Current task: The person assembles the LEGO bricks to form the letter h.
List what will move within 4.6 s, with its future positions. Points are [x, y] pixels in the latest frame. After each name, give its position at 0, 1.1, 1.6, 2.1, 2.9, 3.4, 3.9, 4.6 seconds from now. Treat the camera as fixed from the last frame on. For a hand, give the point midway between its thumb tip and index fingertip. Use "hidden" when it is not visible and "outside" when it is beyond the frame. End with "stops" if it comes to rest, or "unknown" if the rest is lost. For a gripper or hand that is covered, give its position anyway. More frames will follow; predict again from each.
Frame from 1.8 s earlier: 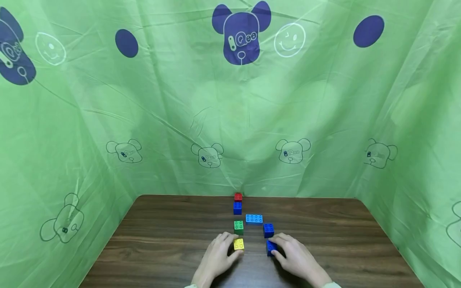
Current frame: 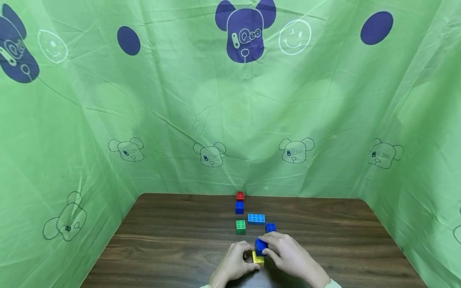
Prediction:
yellow square brick: [258, 259] [259, 265] [259, 264] [259, 264] [260, 264] [255, 270] [249, 277] [199, 237]
dark blue square brick: [261, 247] [258, 254] [258, 253] [258, 253] [259, 253] [258, 253] [252, 263] [197, 228]
left hand: [259, 263] [259, 266] [259, 266] [259, 265] [259, 265] [259, 262] [252, 272] [197, 234]
right hand: [260, 246] [255, 253] [255, 255] [255, 256] [255, 257] [255, 255] [262, 236] [269, 231]

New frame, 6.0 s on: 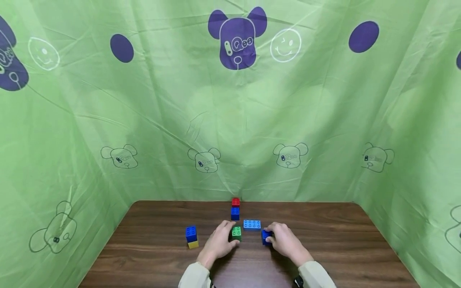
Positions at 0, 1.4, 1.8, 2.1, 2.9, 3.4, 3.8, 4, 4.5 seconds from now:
green square brick: [236, 234] [261, 264] [261, 264] [261, 264] [262, 270] stops
dark blue square brick: [267, 237] [267, 237] [267, 237] [267, 240] [261, 257] stops
left hand: [236, 234] [263, 269] [262, 271] stops
right hand: [265, 237] [266, 236] [266, 236] [265, 239] [259, 258] stops

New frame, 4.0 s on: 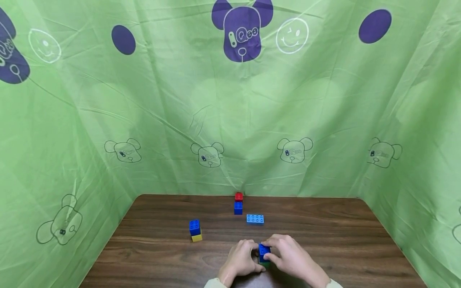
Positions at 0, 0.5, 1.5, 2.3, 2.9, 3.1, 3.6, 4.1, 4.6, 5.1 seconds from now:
yellow square brick: [197, 238] [197, 238] [197, 238] [197, 238] [197, 238] [197, 238] [197, 238] [204, 240] [242, 252] [250, 256]
dark blue square brick: [194, 227] [194, 227] [194, 227] [194, 227] [194, 227] [194, 227] [194, 227] [202, 229] [242, 241] [250, 244]
green square brick: [265, 265] [265, 265] [266, 266] [266, 266] [263, 266] [262, 257] [278, 246] [279, 251] stops
dark blue square brick: [264, 253] [264, 252] [265, 254] [265, 254] [263, 254] [266, 248] [281, 236] [280, 241] stops
left hand: [263, 267] [263, 267] [263, 268] [263, 268] [262, 262] [248, 248] [193, 224] [200, 231] [241, 243] [249, 246]
right hand: [262, 253] [262, 253] [262, 258] [262, 256] [261, 256] [264, 251] [280, 240] [279, 243] stops

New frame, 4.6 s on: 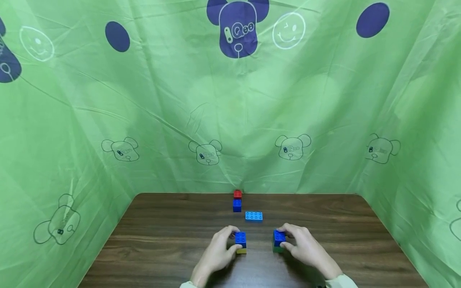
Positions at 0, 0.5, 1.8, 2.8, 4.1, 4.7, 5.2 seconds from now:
yellow square brick: [241, 250] [249, 254] [249, 253] [250, 254] [249, 253] [250, 252] [258, 249]
dark blue square brick: [241, 240] [248, 242] [248, 242] [248, 243] [248, 242] [249, 242] [258, 238]
light blue rectangular brick: [254, 216] [254, 216] [254, 216] [254, 216] [252, 216] [255, 207] [265, 217]
left hand: [240, 242] [248, 244] [245, 249] [245, 250] [244, 252] [249, 250] [260, 244]
right hand: [278, 241] [276, 241] [270, 227] [250, 212] [256, 220] [257, 212] [266, 220]

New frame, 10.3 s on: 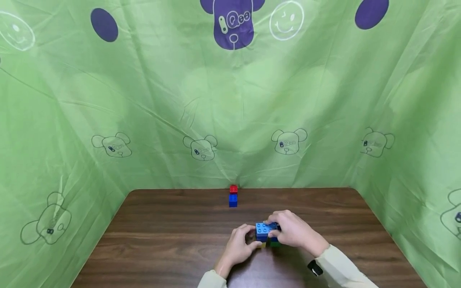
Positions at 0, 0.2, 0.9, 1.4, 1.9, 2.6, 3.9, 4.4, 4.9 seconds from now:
dark blue square brick: [233, 201] [233, 201] [233, 201] [233, 201] [233, 201] [233, 201] [233, 201] [235, 200] [244, 194]
left hand: [260, 238] [259, 240] [258, 242] [258, 242] [259, 242] [259, 242] [235, 198] [233, 202] [245, 194]
right hand: [267, 231] [267, 232] [268, 232] [267, 232] [266, 232] [276, 235] stops

